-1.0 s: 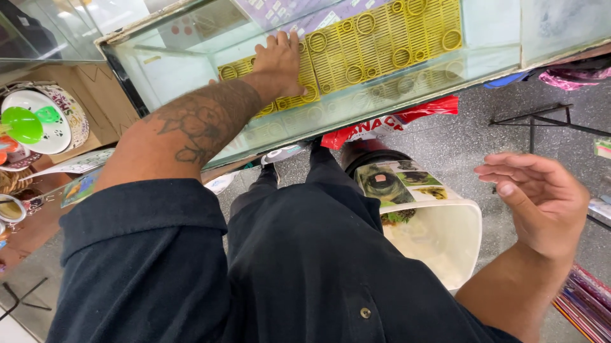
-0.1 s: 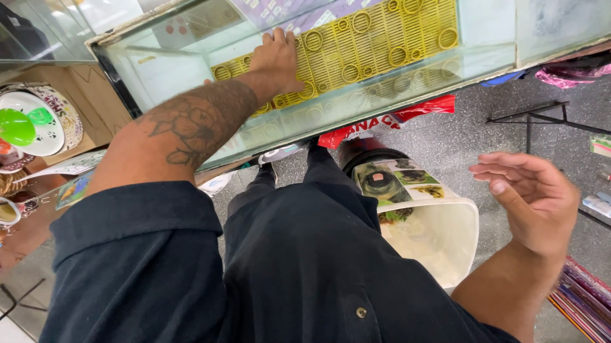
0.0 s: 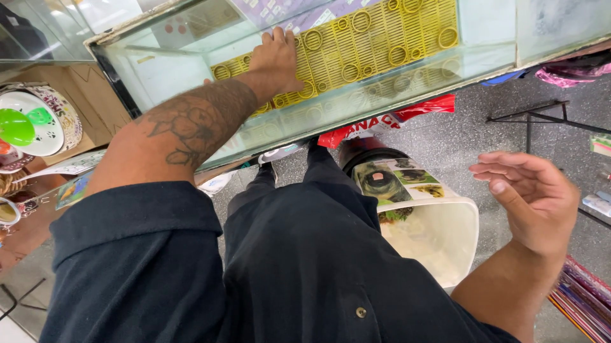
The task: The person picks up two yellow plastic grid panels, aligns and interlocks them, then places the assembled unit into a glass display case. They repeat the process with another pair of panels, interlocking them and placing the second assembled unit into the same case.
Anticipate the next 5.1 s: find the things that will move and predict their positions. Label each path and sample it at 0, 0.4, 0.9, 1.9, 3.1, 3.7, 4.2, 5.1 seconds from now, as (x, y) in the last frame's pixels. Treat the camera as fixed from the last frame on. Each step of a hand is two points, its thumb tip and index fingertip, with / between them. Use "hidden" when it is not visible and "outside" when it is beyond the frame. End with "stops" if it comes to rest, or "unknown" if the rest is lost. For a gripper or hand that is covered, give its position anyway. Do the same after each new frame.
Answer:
yellow plastic grid panel: (265, 78) (264, 78) (264, 78) (263, 79) (235, 91) (236, 90) stops
left hand: (304, 87)/(288, 36) (302, 89)/(287, 34) (302, 89)/(288, 39) (306, 87)/(287, 31) (246, 52)/(247, 55) (245, 54)/(247, 52) (244, 63)/(234, 46) (241, 65)/(236, 59)
right hand: (490, 182)/(499, 161) (490, 184)/(499, 160) (488, 183)/(499, 160) (491, 183)/(501, 159) (483, 179)/(491, 154) (479, 182)/(487, 156) (479, 184)/(486, 158) (478, 188)/(485, 160)

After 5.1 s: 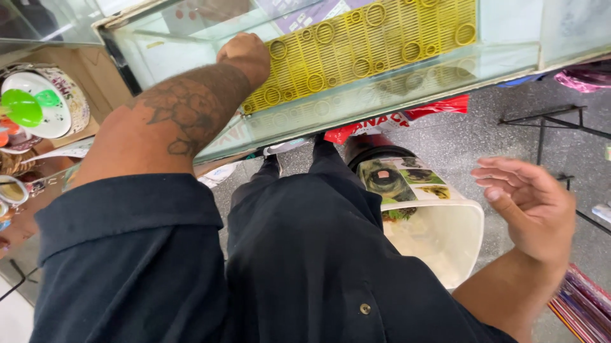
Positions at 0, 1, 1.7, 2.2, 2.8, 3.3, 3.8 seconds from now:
yellow plastic grid panel: (248, 79) (261, 65) (257, 62) stops
left hand: (251, 56)/(246, 49) (312, 90)/(277, 31) (309, 66)/(261, 44) outside outside outside (318, 314)/(330, 305)
right hand: (486, 193)/(496, 165) (492, 206)/(499, 179) (478, 250)/(488, 224) outside/(343, 334) outside outside outside

